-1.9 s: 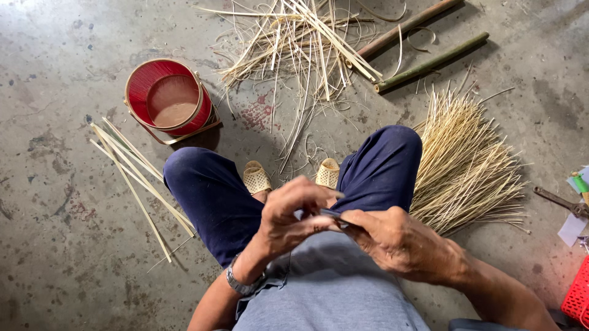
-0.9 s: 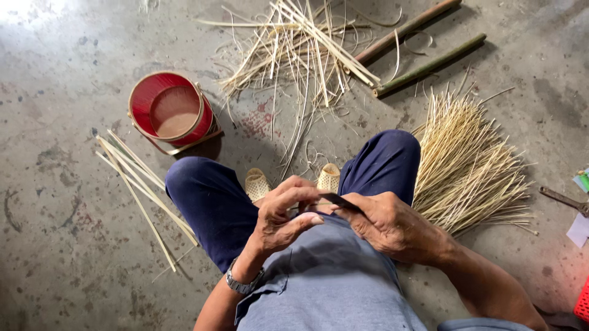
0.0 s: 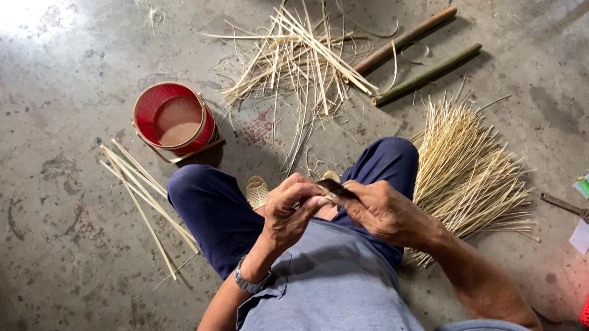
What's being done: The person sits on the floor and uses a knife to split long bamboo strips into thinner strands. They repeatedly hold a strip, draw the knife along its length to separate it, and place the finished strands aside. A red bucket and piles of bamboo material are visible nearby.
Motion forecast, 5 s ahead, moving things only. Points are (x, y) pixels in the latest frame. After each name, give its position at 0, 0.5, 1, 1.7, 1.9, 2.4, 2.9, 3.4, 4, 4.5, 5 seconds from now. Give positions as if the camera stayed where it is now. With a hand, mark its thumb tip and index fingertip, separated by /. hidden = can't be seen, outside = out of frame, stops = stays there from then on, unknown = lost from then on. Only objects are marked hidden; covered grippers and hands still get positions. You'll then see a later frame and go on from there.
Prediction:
dark knife with wooden handle: (345, 192) (372, 187) (368, 190) (398, 178) (419, 177) (351, 171) (345, 188) (334, 176) (350, 172) (342, 173) (345, 172)
long thin bamboo strip: (327, 195) (344, 185) (345, 183) (373, 147) (393, 134) (323, 175) (310, 176) (308, 166) (314, 159) (316, 167) (309, 166)
left hand: (325, 201)/(323, 191) (330, 193)/(329, 183) (333, 193)/(332, 181) (357, 157)/(372, 131) (387, 138)/(385, 127) (310, 193)/(309, 191) (300, 191)/(300, 193) (296, 184)/(296, 187) (310, 171)/(309, 166) (311, 174)/(312, 174) (296, 167)/(300, 170)
right hand: (343, 205)/(334, 200) (364, 195)/(352, 200) (358, 197)/(354, 192) (392, 165)/(370, 136) (421, 156)/(394, 126) (345, 180)/(337, 181) (332, 175)/(322, 185) (321, 171)/(312, 173) (332, 158)/(326, 149) (321, 161)/(319, 158) (328, 157)/(328, 157)

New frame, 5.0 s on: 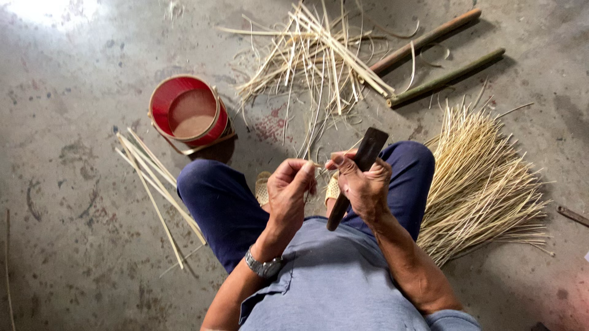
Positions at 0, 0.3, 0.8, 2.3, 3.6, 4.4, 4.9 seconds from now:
dark knife with wooden handle: (356, 175) (371, 173) (376, 173) (359, 176) (340, 178) (334, 166) (343, 164)
long thin bamboo strip: (320, 166) (327, 173) (323, 178) (317, 162) (299, 160) (297, 168) (288, 173)
left hand: (307, 167)/(311, 170) (296, 155)/(303, 152) (299, 170)/(307, 171) (302, 170)/(309, 170) (284, 161)/(292, 160) (286, 180)/(286, 175) (242, 174)/(248, 169)
right hand: (340, 159)/(340, 158) (355, 155)/(355, 155) (360, 158)/(357, 159) (348, 160)/(340, 151) (318, 169)/(312, 152) (306, 162)/(306, 153) (320, 156)/(319, 150)

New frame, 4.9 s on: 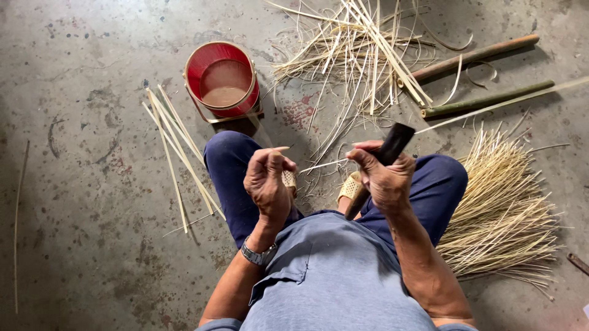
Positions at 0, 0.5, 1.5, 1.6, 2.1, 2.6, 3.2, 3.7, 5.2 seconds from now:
dark knife with wooden handle: (380, 165) (343, 169) (328, 149) (330, 150) (296, 162) (302, 162) (294, 165) (300, 166) (344, 162)
long thin bamboo strip: (322, 165) (300, 143) (266, 152) (266, 152) (257, 163) (249, 166) (256, 164) (250, 170) (300, 136)
left hand: (276, 157)/(282, 153) (285, 154)/(289, 148) (208, 157)/(206, 145) (206, 157)/(203, 145) (240, 155)/(228, 150) (193, 175)/(187, 169) (246, 162)/(240, 157) (214, 176)/(209, 170) (302, 139)/(304, 127)
right hand: (358, 154)/(358, 147) (321, 156)/(311, 144) (311, 126)/(307, 131) (313, 123)/(309, 128) (266, 155)/(264, 156) (278, 144)/(276, 147) (267, 157)/(266, 158) (275, 151)/(273, 154) (313, 154)/(316, 156)

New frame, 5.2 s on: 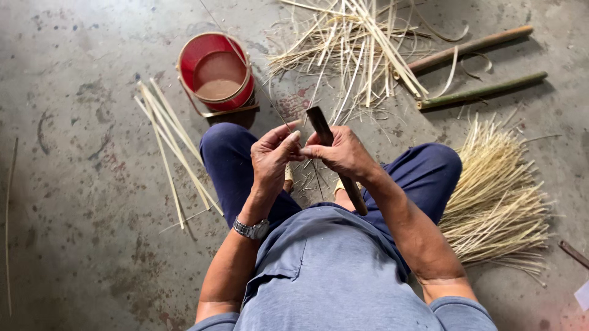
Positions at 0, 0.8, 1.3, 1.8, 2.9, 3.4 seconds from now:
dark knife with wooden handle: (337, 159) (492, 221) (470, 246) (388, 189) (404, 157) (404, 152)
long thin bamboo strip: (293, 133) (549, 159) hidden hidden hidden hidden
pale narrow bamboo strip: hidden hidden hidden (344, 130) (324, 127) (346, 139)
left hand: (294, 136)/(297, 124) (314, 165)/(315, 161) (313, 167)/(314, 162) (320, 143)/(316, 142) (312, 153)/(310, 150) (342, 163)/(342, 159)
right hand: (305, 151)/(309, 153) (486, 194)/(491, 200) (477, 217)/(472, 220) (381, 157)/(374, 158) (402, 152)/(380, 161) (398, 139)/(377, 145)

